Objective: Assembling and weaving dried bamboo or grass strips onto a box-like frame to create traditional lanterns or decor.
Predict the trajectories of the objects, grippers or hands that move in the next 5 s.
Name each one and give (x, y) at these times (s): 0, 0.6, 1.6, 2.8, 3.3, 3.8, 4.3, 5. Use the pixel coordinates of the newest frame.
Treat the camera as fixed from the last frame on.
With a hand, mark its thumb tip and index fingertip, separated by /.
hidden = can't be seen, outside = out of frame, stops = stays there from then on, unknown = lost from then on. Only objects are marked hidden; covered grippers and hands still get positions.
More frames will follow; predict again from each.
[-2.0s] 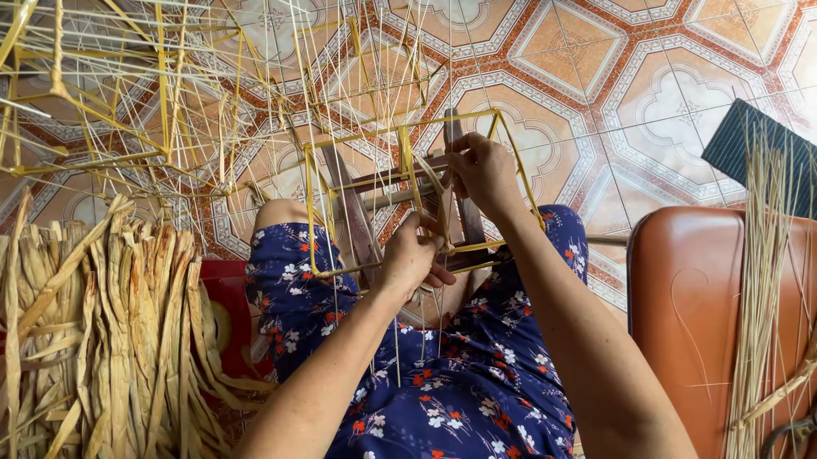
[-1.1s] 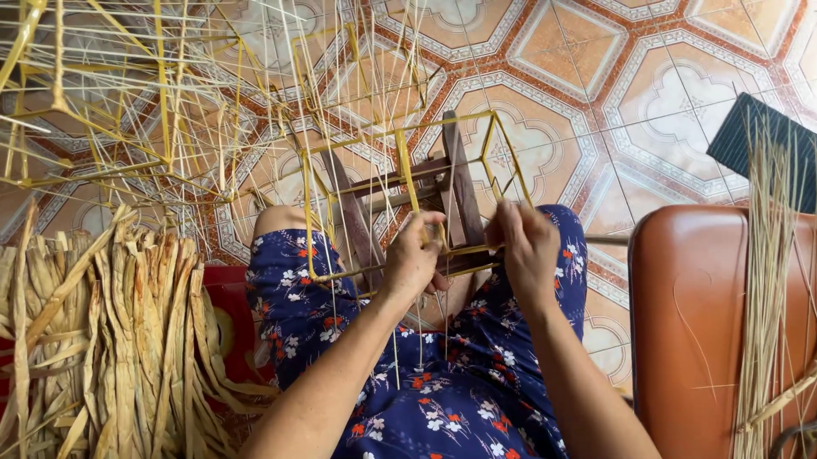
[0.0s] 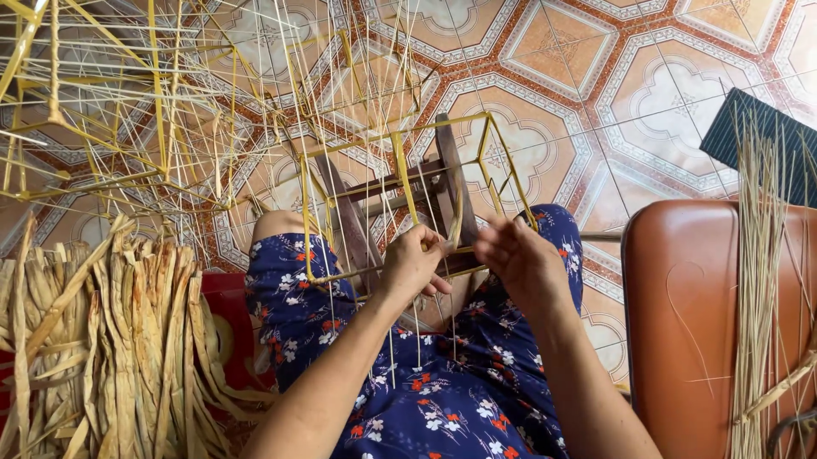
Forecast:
yellow wire box frame: (414, 198) (409, 201) (400, 210) (399, 206) (411, 200) stops
short flat dried strip: (456, 219) (464, 258) (455, 215) (450, 212) (455, 208) (449, 197) (460, 216) (473, 261)
thin bamboo stick: hidden hidden hidden hidden (486, 179) (460, 250) (459, 254) (460, 257)
left hand: (452, 243)/(443, 246) (433, 240)/(443, 242) (451, 249)/(448, 257) (448, 243)/(445, 244) (448, 240)/(450, 238) (446, 239)/(447, 237) (445, 242)/(449, 230) (454, 235)/(455, 242)
right hand: (516, 227)/(490, 223) (486, 256)/(482, 271) (719, 297)/(731, 293) unknown

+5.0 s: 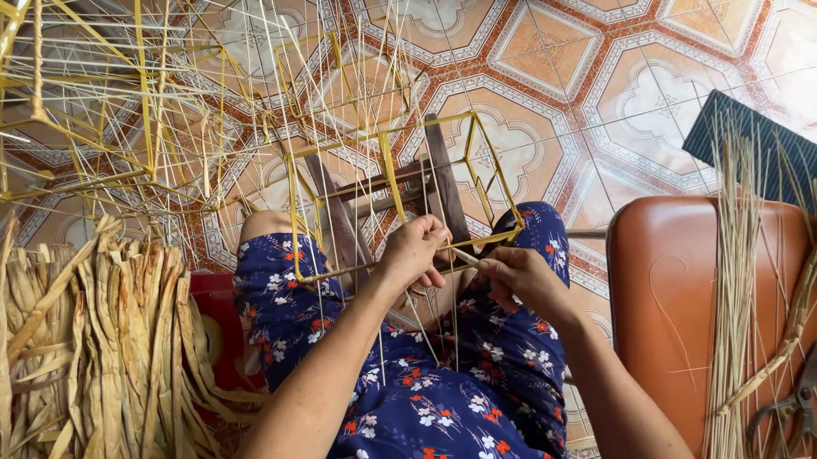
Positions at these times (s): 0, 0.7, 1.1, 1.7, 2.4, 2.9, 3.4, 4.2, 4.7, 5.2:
yellow wire box frame: (402, 196) (400, 192) (399, 194) (397, 195) (398, 198) (400, 198) (400, 203) (396, 218) stops
short flat dried strip: (465, 256) (455, 210) (454, 214) (451, 217) (461, 250) (470, 231) (475, 211) (464, 234) stops
thin bamboo stick: (452, 252) (454, 267) (455, 266) (454, 268) (451, 264) (453, 263) (454, 275) (435, 273) stops
left hand: (446, 231)/(447, 238) (451, 233)/(444, 240) (450, 234)/(444, 241) (446, 236)/(442, 243) (442, 238)/(443, 241) (446, 248)/(439, 214) (464, 237)/(462, 243) (452, 260)/(449, 268) stops
right hand: (483, 259)/(484, 277) (470, 287)/(453, 286) (471, 291)/(465, 295) (569, 440)/(580, 444) (477, 250)/(472, 252) (498, 218)/(485, 233) (563, 222)/(536, 224) (720, 339)/(731, 343) (757, 345)/(748, 340) (718, 321)/(722, 315)

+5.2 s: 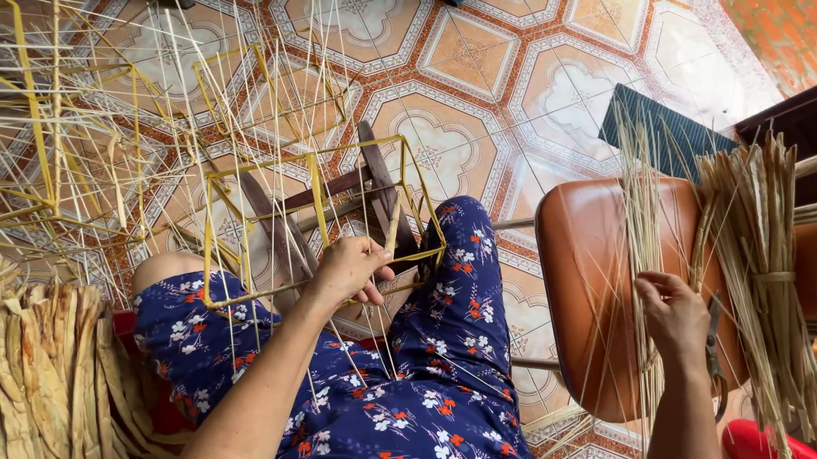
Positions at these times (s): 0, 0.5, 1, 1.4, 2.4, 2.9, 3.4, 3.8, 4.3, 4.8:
right hand: (637, 283)/(640, 277) (612, 280)/(615, 280) (661, 265)/(674, 265) (655, 270)/(663, 272) (651, 286)/(655, 291) (637, 287)/(651, 288) (699, 278)/(694, 278) (675, 262)/(677, 262) (635, 282)/(643, 286) (748, 282)/(746, 288)

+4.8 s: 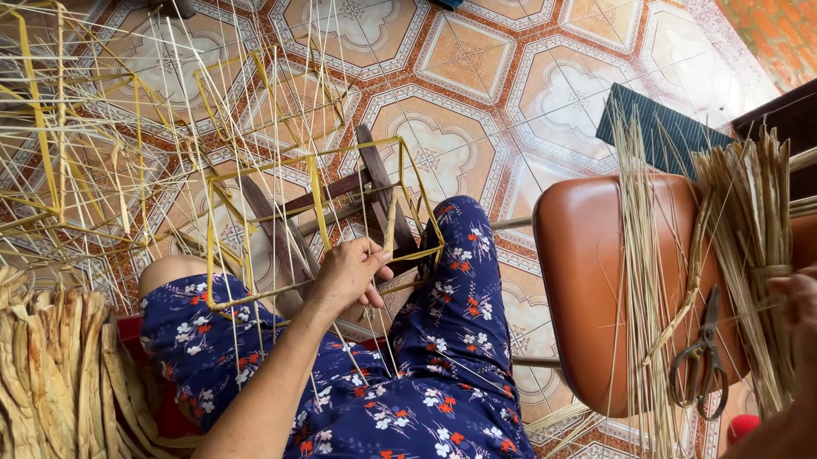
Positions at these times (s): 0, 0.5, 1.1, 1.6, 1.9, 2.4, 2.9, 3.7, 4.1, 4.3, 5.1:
yellow wire box frame: (324, 221) (326, 220) (319, 218) (322, 213) (318, 212) (315, 206) stops
short flat dried strip: (389, 227) (391, 228) (387, 224) (394, 220) (384, 223) (382, 215) (382, 222) (399, 252) (403, 253) (411, 225) (416, 247)
thin bamboo stick: (374, 274) (375, 273) (367, 270) (371, 265) (366, 264) (367, 255) stops
thin bamboo stick: (760, 303) (684, 267) (700, 267) (587, 199) (479, 132) (385, 221) (385, 236) (386, 246) stops
left hand: (386, 255)/(383, 263) (387, 254)/(385, 262) (382, 251)/(381, 258) (385, 246)/(386, 249) (380, 244)/(382, 246) (375, 240)/(381, 237) (376, 239)/(377, 236) (380, 229)/(383, 237) (389, 243)/(382, 236) (390, 236)/(381, 237) (369, 243)/(367, 219)
right hand: (745, 275)/(743, 282) (681, 267)/(682, 259) (725, 291)/(756, 281) unknown

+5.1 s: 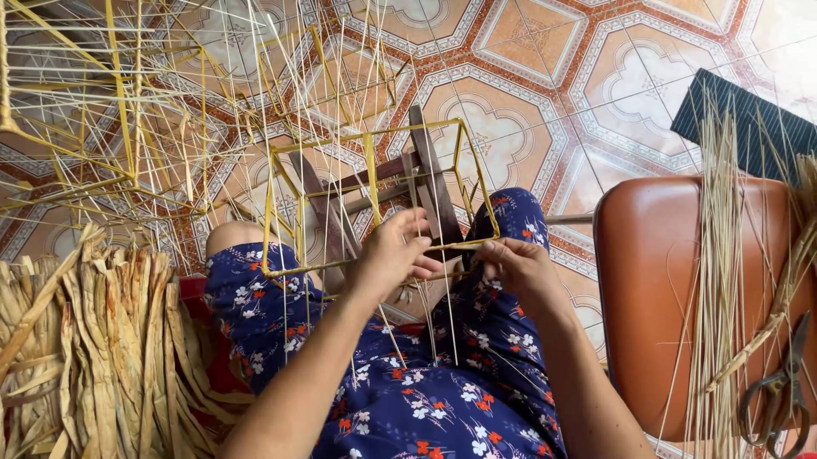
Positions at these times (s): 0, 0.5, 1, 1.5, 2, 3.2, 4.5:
short flat dried strip: (470, 246) (470, 232) (467, 222) (466, 220) (466, 220) (447, 216) (473, 247)
thin bamboo stick: hidden hidden (690, 330) (718, 351) (738, 271) (455, 240) (465, 250)
left hand: (424, 238)/(423, 214) (461, 241)/(457, 233) (455, 246)/(454, 253) (455, 246)/(453, 252) (458, 239)/(455, 245) (451, 233)/(453, 231) (467, 248)/(462, 238)
right hand: (489, 244)/(482, 256) (490, 229)/(474, 233) (683, 325)/(698, 332) (731, 355)/(713, 334) (730, 277)/(726, 276) (454, 198)/(456, 199) (493, 245)/(482, 260)

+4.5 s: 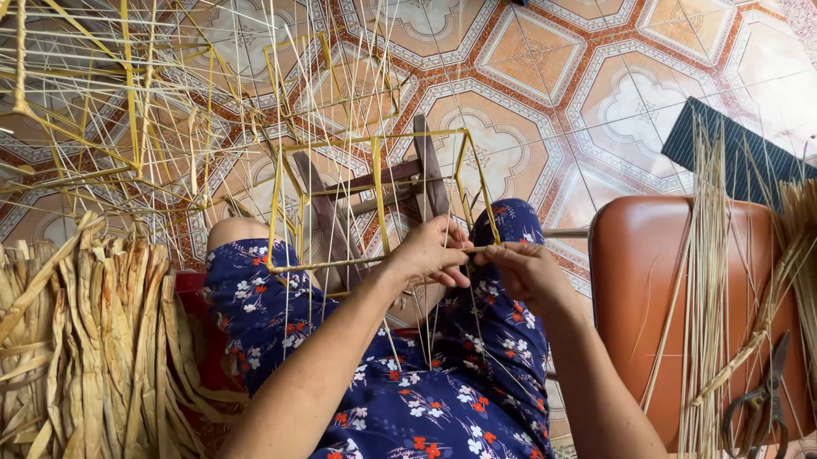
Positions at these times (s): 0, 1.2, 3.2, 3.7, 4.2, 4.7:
yellow wire box frame: (383, 199) (390, 218) (375, 211) stops
short flat dried strip: (474, 250) (484, 255) (472, 248) (474, 271) (473, 269) hidden
long thick dried strip: (763, 324) (763, 324) hidden (565, 252) (563, 254) (569, 259)
thin bamboo stick: (425, 249) (439, 269) (420, 257) stops
left hand: (468, 250)/(463, 241) (462, 268)/(460, 236) (468, 251)/(468, 250) (464, 258)/(466, 248) (466, 249)/(467, 249) (467, 252)/(469, 250)

